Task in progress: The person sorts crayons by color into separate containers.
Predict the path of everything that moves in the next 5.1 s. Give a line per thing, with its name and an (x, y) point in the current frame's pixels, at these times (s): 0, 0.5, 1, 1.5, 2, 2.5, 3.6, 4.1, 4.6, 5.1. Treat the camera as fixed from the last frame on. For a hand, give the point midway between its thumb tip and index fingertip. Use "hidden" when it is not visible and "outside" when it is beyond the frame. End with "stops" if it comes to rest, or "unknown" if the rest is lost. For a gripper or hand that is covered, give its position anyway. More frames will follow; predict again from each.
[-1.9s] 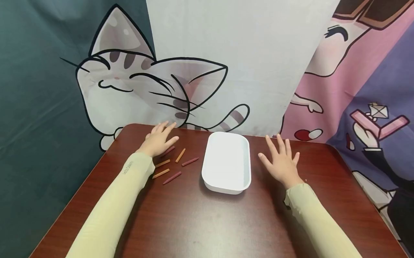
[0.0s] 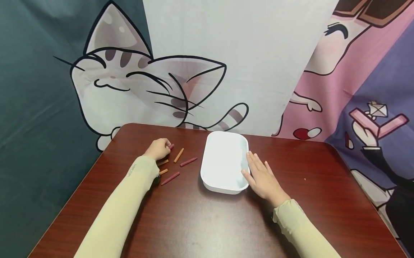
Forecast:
dark red crayon: (171, 148) (185, 149) (210, 153) (228, 160) (238, 169) stops
left hand: (168, 149) (186, 146) (212, 151) (229, 159) (231, 161) (227, 157) (163, 153) (161, 160) (161, 163) (162, 158)

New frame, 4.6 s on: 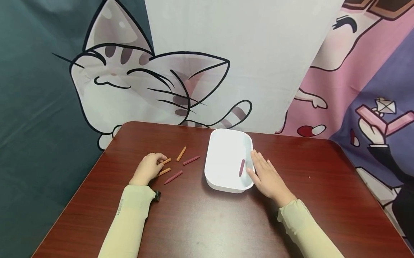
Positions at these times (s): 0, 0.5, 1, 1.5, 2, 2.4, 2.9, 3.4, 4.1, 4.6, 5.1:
orange crayon: (164, 162) (166, 157) (180, 156) (195, 159) (220, 160) (232, 160) (238, 168) stops
left hand: (163, 162) (165, 157) (179, 153) (196, 157) (222, 158) (234, 159) (234, 160) (231, 159) (185, 156) (166, 163) (167, 172)

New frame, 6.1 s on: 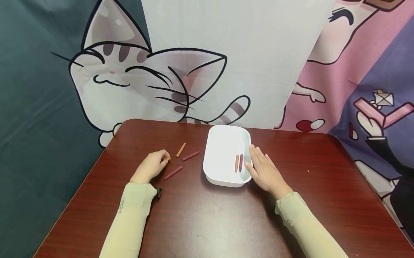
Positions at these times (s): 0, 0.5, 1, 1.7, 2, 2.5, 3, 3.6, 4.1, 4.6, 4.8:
orange crayon: (167, 161) (174, 160) (183, 157) (202, 155) (214, 152) (227, 159) (233, 163) stops
left hand: (167, 160) (177, 155) (184, 150) (204, 148) (216, 145) (230, 152) (231, 155) (204, 141) (183, 142) (182, 149) (182, 150)

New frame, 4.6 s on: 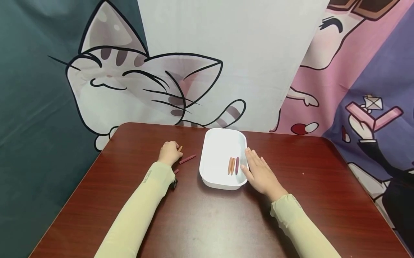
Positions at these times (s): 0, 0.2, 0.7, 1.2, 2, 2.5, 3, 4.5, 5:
orange crayon: (179, 150) (179, 149) (180, 149) (181, 148) (202, 148) (220, 152) (222, 160) (224, 164) (224, 164)
left hand: (179, 152) (178, 153) (178, 152) (181, 145) (203, 144) (220, 151) (223, 158) (190, 153) (177, 167)

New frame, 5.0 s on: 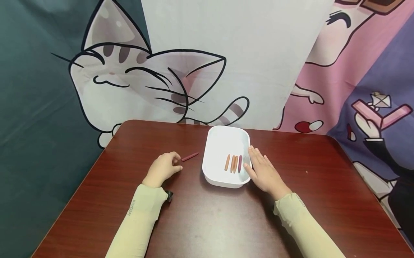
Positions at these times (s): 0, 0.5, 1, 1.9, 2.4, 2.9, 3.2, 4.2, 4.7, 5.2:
dark red crayon: hidden (177, 169) (178, 168) (189, 162) (201, 162) (217, 155) (218, 156) (224, 166) stops
left hand: (179, 164) (176, 172) (177, 169) (190, 157) (204, 157) (219, 150) (220, 152) (227, 156) (214, 151) (192, 145)

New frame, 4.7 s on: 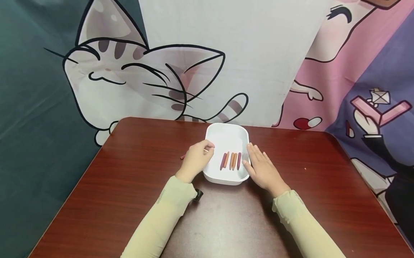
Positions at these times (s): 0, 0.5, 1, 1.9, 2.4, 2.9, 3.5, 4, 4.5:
dark red crayon: (183, 157) (183, 157) (191, 152) (195, 149) (199, 144) (205, 148) (216, 150) (219, 158) (217, 161)
left hand: (213, 148) (191, 143) (191, 153) (193, 149) (198, 144) (205, 146) (215, 152) (219, 155) (219, 153)

